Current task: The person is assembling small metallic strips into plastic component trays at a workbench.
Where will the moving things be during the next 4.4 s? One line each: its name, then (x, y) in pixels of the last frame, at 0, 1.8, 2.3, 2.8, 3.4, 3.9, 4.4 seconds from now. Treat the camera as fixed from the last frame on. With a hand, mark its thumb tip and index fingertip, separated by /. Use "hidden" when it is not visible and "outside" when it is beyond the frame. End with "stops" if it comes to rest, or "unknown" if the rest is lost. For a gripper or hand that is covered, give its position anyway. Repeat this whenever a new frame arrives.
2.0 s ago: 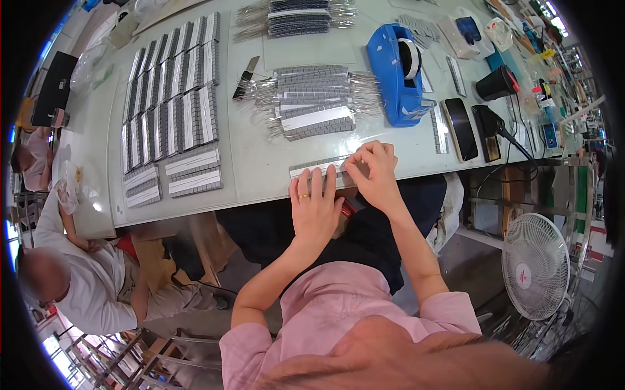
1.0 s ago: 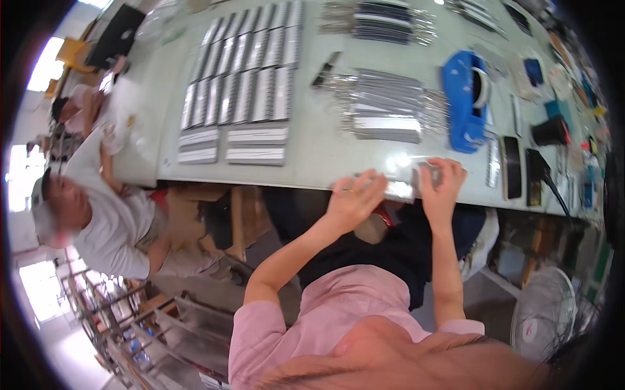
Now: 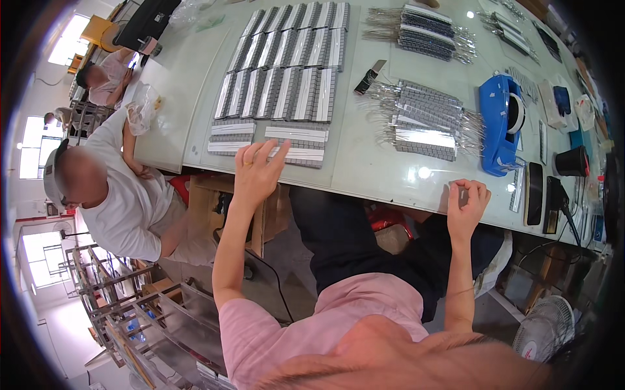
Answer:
gray metallic strip with white band: (426, 141) (426, 140) (424, 185) stops
left hand: (280, 162)/(287, 145) (419, 147)/(418, 137) (418, 199)/(424, 186) (427, 218)/(438, 194) (428, 219)/(437, 191) (424, 221)/(434, 191) (423, 221)/(427, 190)
right hand: (453, 185)/(458, 184) (449, 188)/(453, 188) (462, 204)/(463, 202) (455, 201)/(456, 195) (450, 200)/(451, 193) (444, 202)/(446, 192) (440, 196)/(445, 189)

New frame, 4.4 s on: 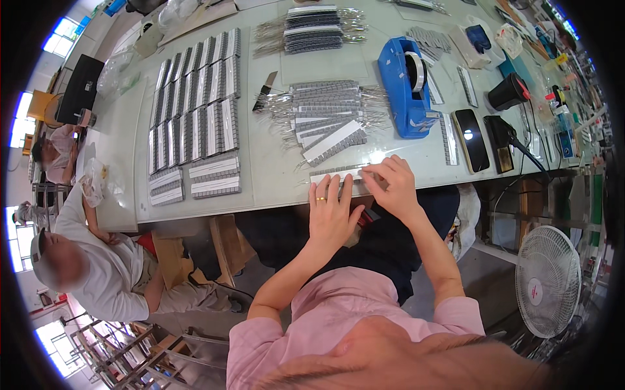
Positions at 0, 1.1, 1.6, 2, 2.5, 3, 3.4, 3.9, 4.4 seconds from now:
small piece of clear tape: hidden hidden hidden (425, 118) (427, 122) (362, 173) hidden hidden hidden
left hand: (359, 207)/(350, 177) (356, 210)/(350, 178) (361, 208)/(352, 175) (359, 206)/(349, 174) (358, 204)/(348, 174) (358, 205)/(350, 175) (357, 206)/(349, 177) (355, 205)/(347, 175) (347, 233)/(348, 220)
right hand: (363, 179)/(365, 171) (355, 173)/(363, 173) (359, 171)/(368, 165) (435, 115)/(437, 111) (432, 124)/(436, 125) (366, 173)/(369, 172) (364, 178)/(367, 172) (387, 158)/(391, 147) (387, 149)/(389, 146)

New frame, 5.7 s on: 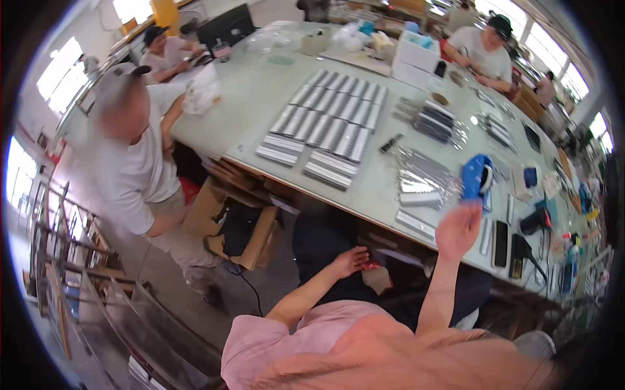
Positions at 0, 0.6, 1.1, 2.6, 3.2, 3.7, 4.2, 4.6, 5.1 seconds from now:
left hand: (359, 247)/(367, 248) (358, 246)/(366, 249) (357, 246)/(365, 247) (338, 242)/(337, 229) (356, 191)/(349, 214) (370, 175)/(364, 199) (369, 202)/(355, 230) (366, 227)/(346, 250) (390, 236)/(367, 254)
right hand: (476, 205)/(477, 198) (484, 232)/(473, 241) (467, 209)/(468, 208) (481, 279)/(474, 293) (424, 264)/(425, 270) (426, 267)/(427, 271) (430, 265)/(430, 273) (433, 262)/(433, 271) (433, 266)/(433, 277)

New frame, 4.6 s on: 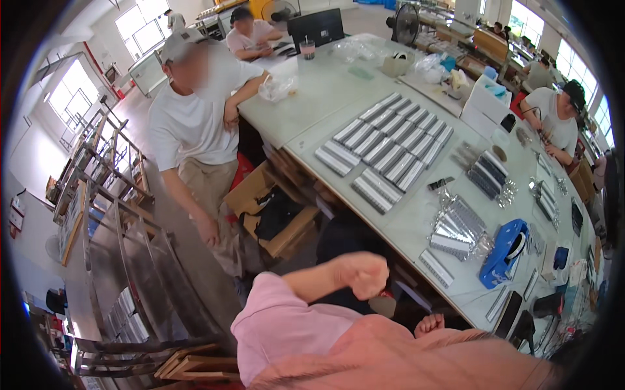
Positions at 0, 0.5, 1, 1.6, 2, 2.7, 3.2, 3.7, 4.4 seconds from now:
left hand: (387, 254)/(362, 269) (408, 271)/(381, 280) (415, 265)/(405, 275) (423, 282)/(438, 267) (424, 284)/(440, 267) (425, 271)/(438, 260) (420, 282)/(433, 273) (376, 236)/(384, 228) (374, 235)/(381, 224)
right hand: (441, 312)/(438, 321) (440, 316)/(436, 326) (424, 309)/(422, 304) (449, 309)/(446, 307) (446, 304)/(444, 302) (420, 287)/(443, 265) (485, 314)/(495, 313) (427, 258)/(428, 245) (411, 183)/(414, 187)

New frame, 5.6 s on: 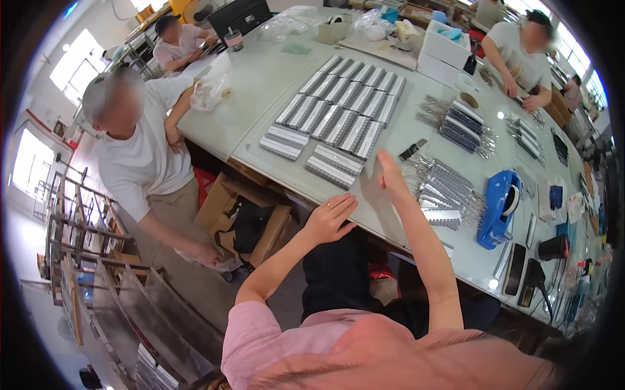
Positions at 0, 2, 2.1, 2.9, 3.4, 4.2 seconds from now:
large translucent plastic sheet: (252, 97) (243, 92) (243, 92) (238, 95) (292, 72) (485, 160)
left hand: (351, 222)/(356, 204) (222, 144)/(226, 162) (222, 144)/(226, 162) (273, 173)/(272, 186) (294, 159)/(260, 179) (286, 156)/(248, 164)
right hand: (379, 152)/(376, 152) (251, 128)/(252, 134) (247, 125)/(250, 132) (262, 82)/(265, 89) (339, 51)/(333, 54) (556, 225)/(548, 206)

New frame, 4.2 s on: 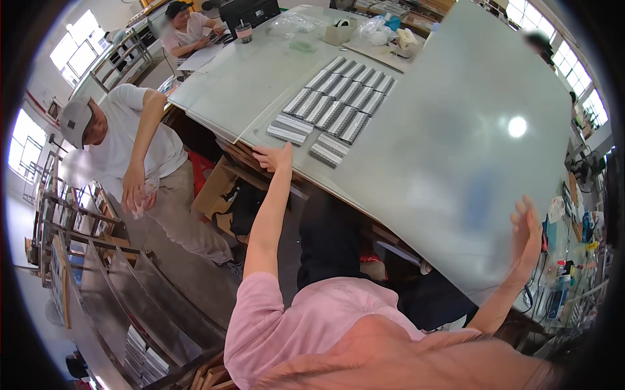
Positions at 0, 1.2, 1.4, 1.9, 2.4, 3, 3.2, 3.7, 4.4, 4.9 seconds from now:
large translucent plastic sheet: (469, 156) (498, 196) (501, 200) (505, 213) (521, 241) (511, 213) (508, 215) (493, 251) (458, 216) (440, 170)
left hand: (290, 143)/(254, 147) (299, 151)/(268, 155) (297, 152)/(266, 154) (304, 152)/(278, 147) (300, 153)/(293, 151) (309, 152)/(285, 154) (310, 158)/(285, 155) (289, 153)/(286, 151) (237, 129)/(231, 128) (219, 134)/(209, 139)
right hand: (532, 212)/(525, 198) (535, 281)/(533, 270) (533, 287)/(533, 271) (533, 296)/(532, 283) (528, 329)/(528, 317) (529, 302)/(536, 288) (530, 294)/(533, 286) (530, 323)/(531, 307) (509, 337)/(516, 313) (514, 278)/(504, 257)

